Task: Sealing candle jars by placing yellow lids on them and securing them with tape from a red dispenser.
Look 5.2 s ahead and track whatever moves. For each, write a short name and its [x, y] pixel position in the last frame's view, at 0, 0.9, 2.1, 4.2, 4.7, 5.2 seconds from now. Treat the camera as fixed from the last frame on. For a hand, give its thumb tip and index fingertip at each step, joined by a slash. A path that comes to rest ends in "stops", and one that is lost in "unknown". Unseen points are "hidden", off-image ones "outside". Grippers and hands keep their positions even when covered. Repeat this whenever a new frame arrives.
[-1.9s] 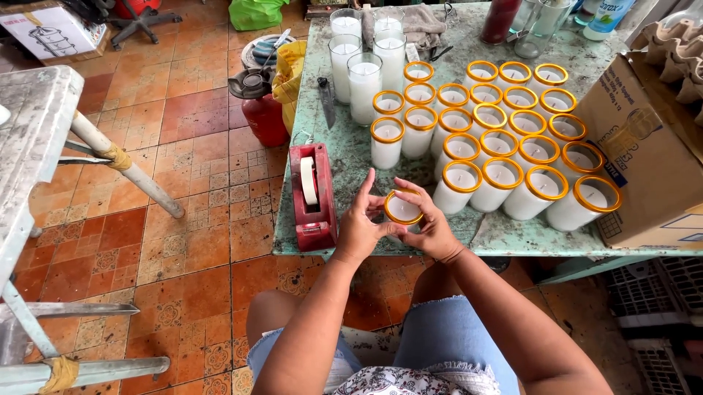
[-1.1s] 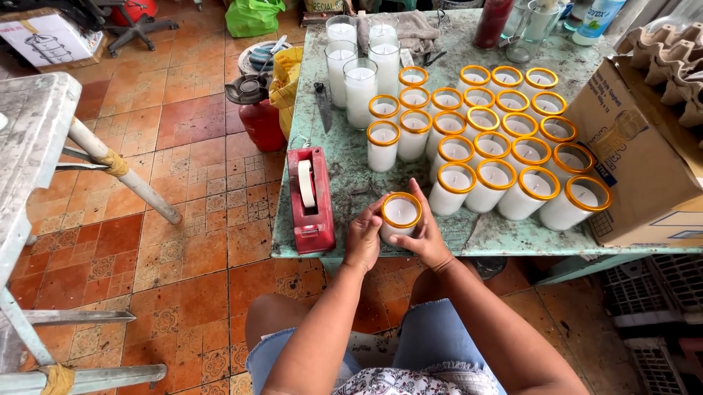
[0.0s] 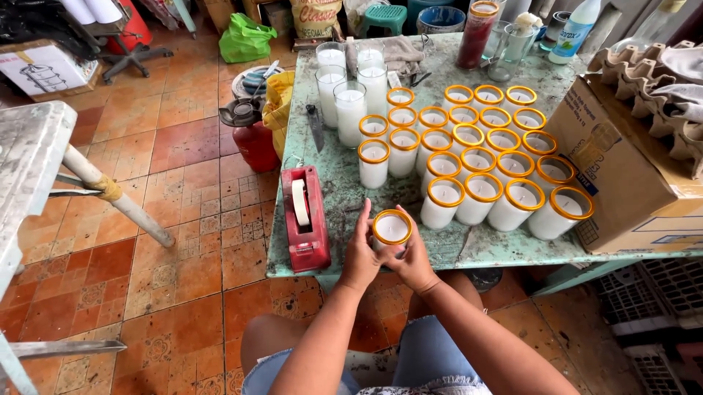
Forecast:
white candle jar with yellow lid: [391, 233] [390, 234] [392, 233] [425, 101] stops
left hand: [405, 249]/[368, 201] [401, 252]/[352, 203] [388, 245]/[377, 213] unknown
right hand: [375, 256]/[399, 206] [374, 258]/[397, 207] [376, 258]/[398, 216] [414, 115]/[423, 83] [413, 101]/[421, 76] [409, 125]/[418, 91]

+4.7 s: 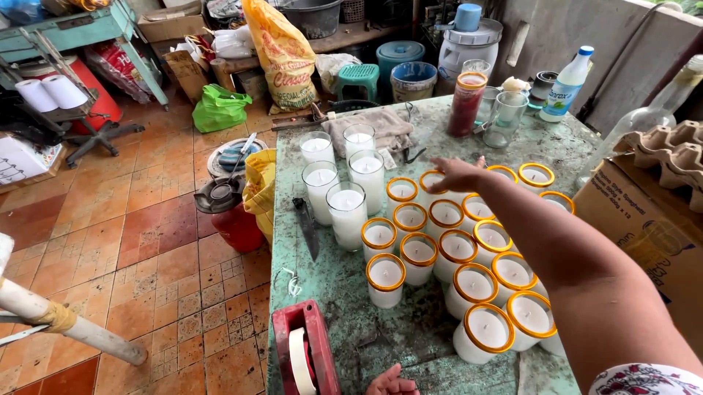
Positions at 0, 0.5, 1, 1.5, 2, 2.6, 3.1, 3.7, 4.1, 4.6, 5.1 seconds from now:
white candle jar with yellow lid: [444, 218] [444, 218] [441, 207] [452, 200] [410, 378] [419, 352] [419, 352] [419, 352] [419, 352] [417, 367] [416, 357]
left hand: [392, 382]/[396, 368] [373, 371]/[394, 357] [410, 386]/[397, 352] outside/[396, 365] outside outside outside outside outside outside outside
right hand: [426, 190]/[428, 159] [430, 226]/[432, 182] [433, 229]/[431, 178] [456, 229]/[440, 164] outside/[391, 367] outside outside outside outside outside/[429, 394] outside/[396, 359]

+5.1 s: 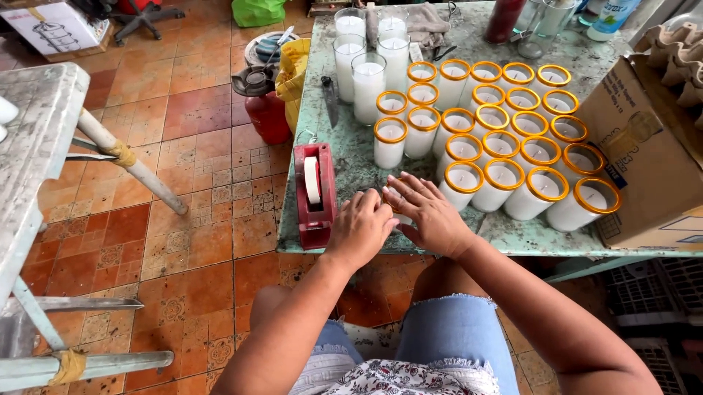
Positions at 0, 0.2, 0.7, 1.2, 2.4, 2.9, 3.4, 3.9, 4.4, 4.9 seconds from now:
left hand: [394, 221]/[381, 219] [393, 217]/[380, 217] [394, 217]/[380, 215] [387, 212]/[378, 210] [402, 225]/[392, 180] [405, 225]/[378, 169] [420, 228]/[379, 170] [432, 238]/[381, 172] [429, 225]/[374, 175] [428, 221]/[380, 177]
right hand: [399, 227]/[382, 191] [395, 234]/[382, 191] [391, 229]/[381, 191] [390, 230]/[382, 193] [394, 236]/[420, 181] [394, 237]/[409, 185] [393, 235]/[412, 186] [391, 231]/[415, 190] stops

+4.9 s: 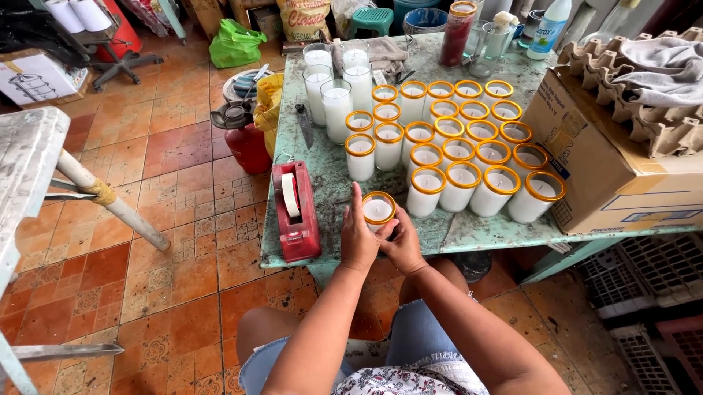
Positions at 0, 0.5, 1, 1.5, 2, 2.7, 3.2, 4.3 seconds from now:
left hand: [398, 221]/[350, 185] [397, 230]/[343, 182] [377, 236]/[345, 182] [392, 219]/[373, 191] [386, 216]/[356, 175] [287, 220]/[293, 233] [293, 246]/[297, 259] [362, 246]/[350, 246]
right hand: [363, 237]/[384, 197] [369, 240]/[384, 194] [378, 249]/[375, 199] [371, 246]/[394, 195] [362, 233]/[396, 192] [311, 250]/[312, 227] [309, 247]/[312, 234] [375, 235]/[360, 192]

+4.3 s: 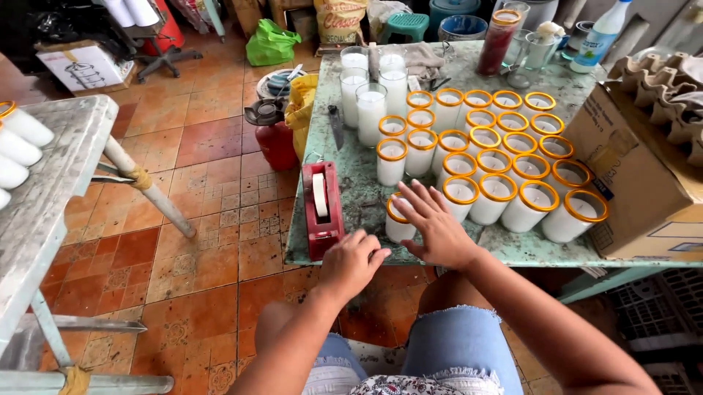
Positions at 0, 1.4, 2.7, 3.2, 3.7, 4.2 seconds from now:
left hand: [387, 254]/[375, 252] [397, 227]/[376, 226] [387, 221]/[375, 211] [416, 226]/[380, 184] [419, 234]/[372, 184] [399, 234]/[369, 191]
right hand: [402, 243]/[391, 199] [394, 244]/[383, 210] [389, 239]/[386, 216] [393, 237]/[421, 192] [388, 246]/[411, 189] [398, 253]/[396, 200]

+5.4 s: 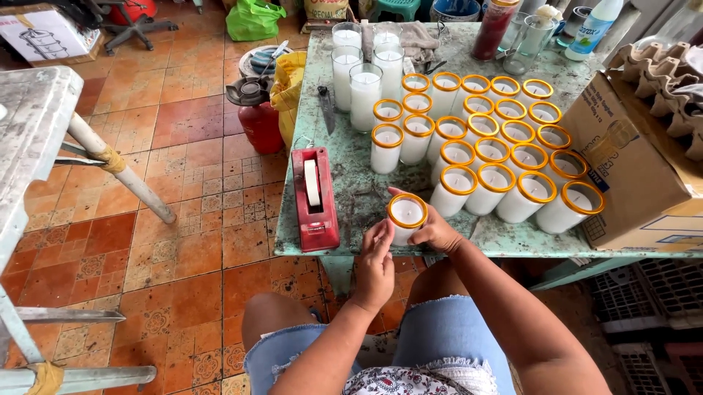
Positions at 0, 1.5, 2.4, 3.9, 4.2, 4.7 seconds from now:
left hand: [387, 253]/[393, 220] [382, 245]/[380, 204] [427, 230]/[370, 179] [403, 240]/[365, 182] [396, 225]/[369, 179] [407, 230]/[372, 192]
right hand: [408, 247]/[392, 189] [394, 244]/[399, 188] [384, 232]/[403, 192] [393, 246]/[394, 194] [390, 245]/[396, 194] [395, 241]/[420, 202]

